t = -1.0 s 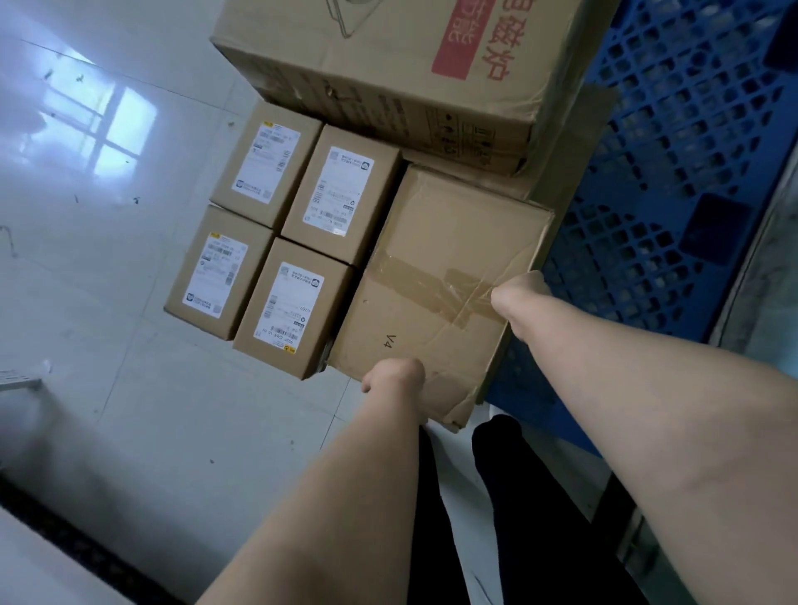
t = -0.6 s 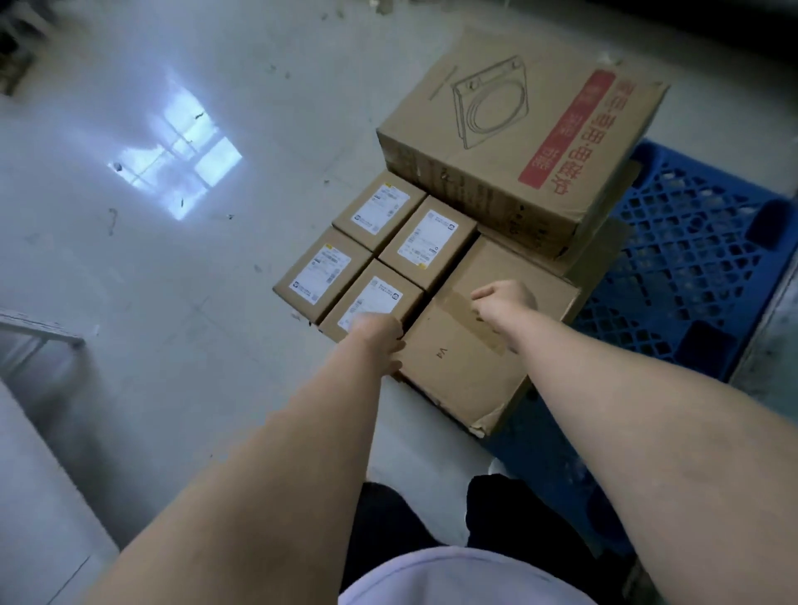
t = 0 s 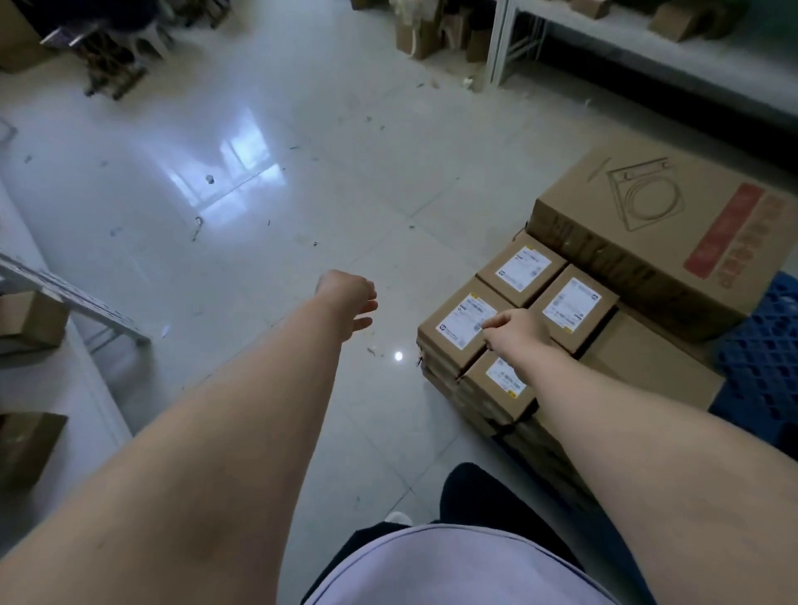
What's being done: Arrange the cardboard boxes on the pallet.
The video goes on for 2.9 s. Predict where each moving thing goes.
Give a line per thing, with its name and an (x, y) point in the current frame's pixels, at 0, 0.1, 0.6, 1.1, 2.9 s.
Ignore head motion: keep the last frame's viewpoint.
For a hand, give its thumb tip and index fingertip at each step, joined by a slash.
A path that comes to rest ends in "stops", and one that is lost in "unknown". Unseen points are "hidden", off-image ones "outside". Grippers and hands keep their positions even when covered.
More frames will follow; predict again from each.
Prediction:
large induction cooker box with red stripe: (673, 222) (673, 222) (673, 222) (673, 222) (650, 213)
left hand: (370, 291)/(375, 284) (375, 282)/(378, 278) (388, 218)/(388, 223) (395, 113)/(399, 117) (619, 145)/(631, 143)
right hand: (496, 330)/(481, 326) (488, 320)/(475, 315) (454, 269)/(443, 261) (444, 186)/(439, 175) (564, 192)/(546, 220)

